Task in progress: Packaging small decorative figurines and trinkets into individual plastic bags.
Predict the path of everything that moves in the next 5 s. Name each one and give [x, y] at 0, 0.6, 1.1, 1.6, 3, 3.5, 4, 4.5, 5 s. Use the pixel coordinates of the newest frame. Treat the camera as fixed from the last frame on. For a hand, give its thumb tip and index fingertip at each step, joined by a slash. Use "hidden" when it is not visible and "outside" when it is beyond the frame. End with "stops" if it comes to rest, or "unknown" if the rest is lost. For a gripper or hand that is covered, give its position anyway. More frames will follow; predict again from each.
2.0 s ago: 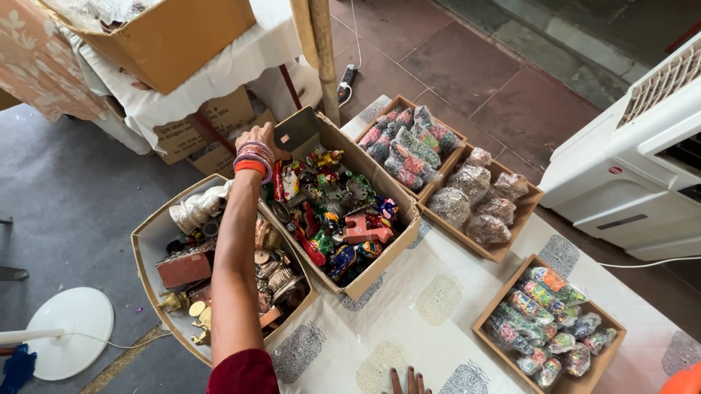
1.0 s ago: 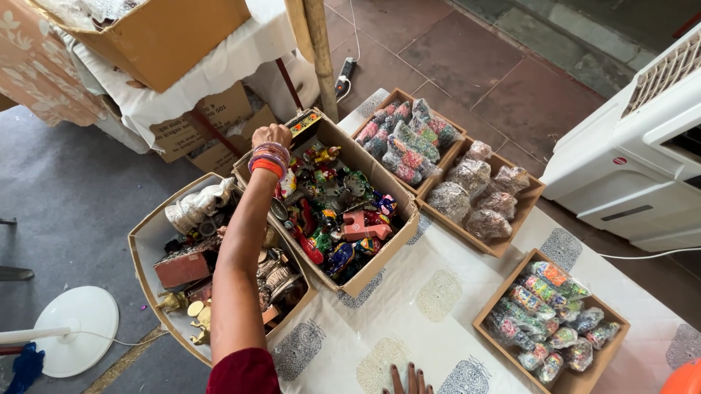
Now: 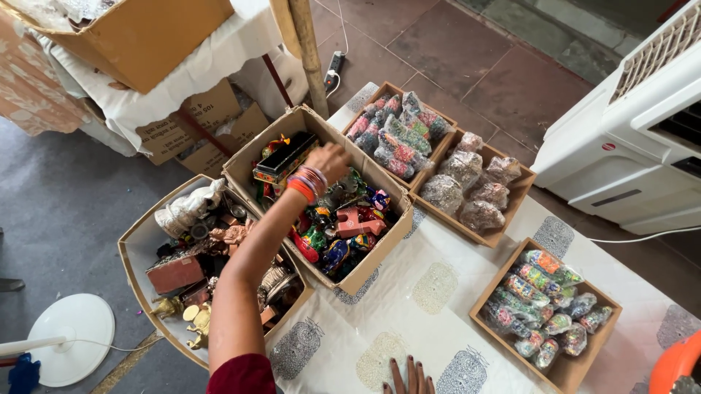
purple-blue painted figurine: [379, 199] [379, 199] [383, 200] [347, 162] [323, 138] stops
terracotta animal figurine: [358, 223] [358, 223] [358, 223] [358, 223] [358, 223] [369, 212] [327, 150] [322, 165] [322, 165]
red and green painted figurine: [370, 211] [370, 211] [370, 211] [370, 211] [370, 211] [370, 211] [370, 211] [371, 215] [342, 171]
left hand: [348, 173]/[348, 157] [316, 162]/[312, 151] [373, 201]/[382, 188] [337, 159]/[332, 158] [314, 149]/[322, 134] [374, 216]/[361, 214] [325, 154]/[325, 140] [376, 214]/[386, 203] [331, 166]/[331, 146]
right hand: [387, 381]/[392, 356] [386, 379]/[393, 358] [385, 379]/[392, 357] [384, 378]/[392, 357] [386, 378]/[394, 356] [386, 378]/[394, 356] [386, 372]/[395, 349] [405, 318]/[414, 276] [412, 318]/[411, 276]

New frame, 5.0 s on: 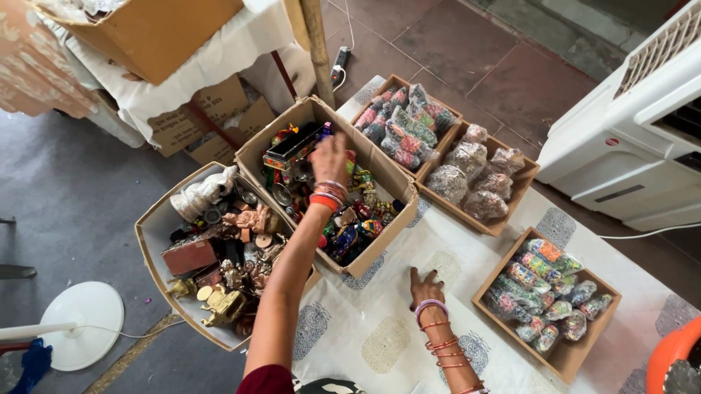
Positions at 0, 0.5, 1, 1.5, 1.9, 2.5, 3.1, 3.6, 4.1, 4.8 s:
red and green painted figurine: [348, 163] [344, 168] [346, 164] [355, 179] [355, 171] [356, 160] stops
left hand: [337, 158]/[338, 138] [360, 207]/[373, 205] [361, 174]/[372, 158] [364, 224]/[378, 213] [366, 183]/[376, 169] [336, 158]/[338, 134] [376, 218]/[381, 207] [379, 192]/[383, 183] [376, 182]/[378, 177] [365, 230]/[365, 229]

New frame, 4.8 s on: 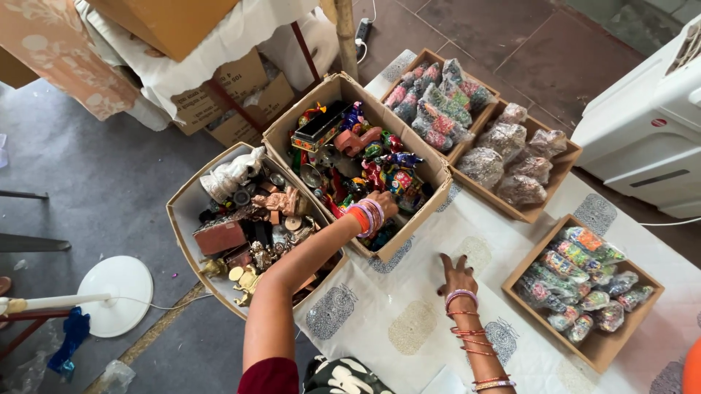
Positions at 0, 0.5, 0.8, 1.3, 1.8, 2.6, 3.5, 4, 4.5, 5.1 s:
small dark elephant figurine with red pattern: hidden hidden hidden [389, 207] [412, 176] [430, 196] [418, 264] [416, 253] stops
small green and blue figurine: hidden hidden hidden hidden hidden hidden [383, 229] [388, 223] [395, 201] [392, 194]
left hand: [386, 215]/[386, 213] [384, 210]/[384, 205] [393, 208]/[397, 204] [387, 210]/[397, 212] [400, 170]/[407, 157] [417, 187]/[420, 175] [408, 261]/[421, 256] [390, 225]/[391, 221] [392, 185]/[398, 193] [393, 193]/[398, 185]

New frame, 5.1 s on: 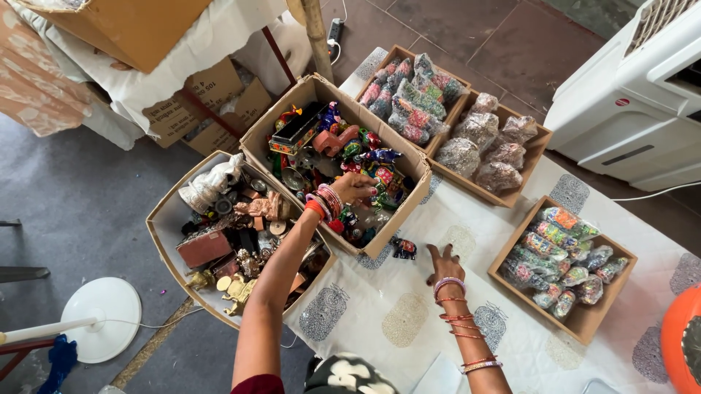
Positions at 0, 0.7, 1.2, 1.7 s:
small green and blue figurine: [372, 193] [404, 240] [415, 271] [409, 292]
left hand: [373, 191]/[378, 183] [401, 225]/[402, 220] [406, 262]/[404, 254] [406, 280]/[401, 277]
right hand: [433, 283]/[429, 245] [432, 263]/[444, 246] [440, 294]/[439, 287] [464, 328]/[465, 319]

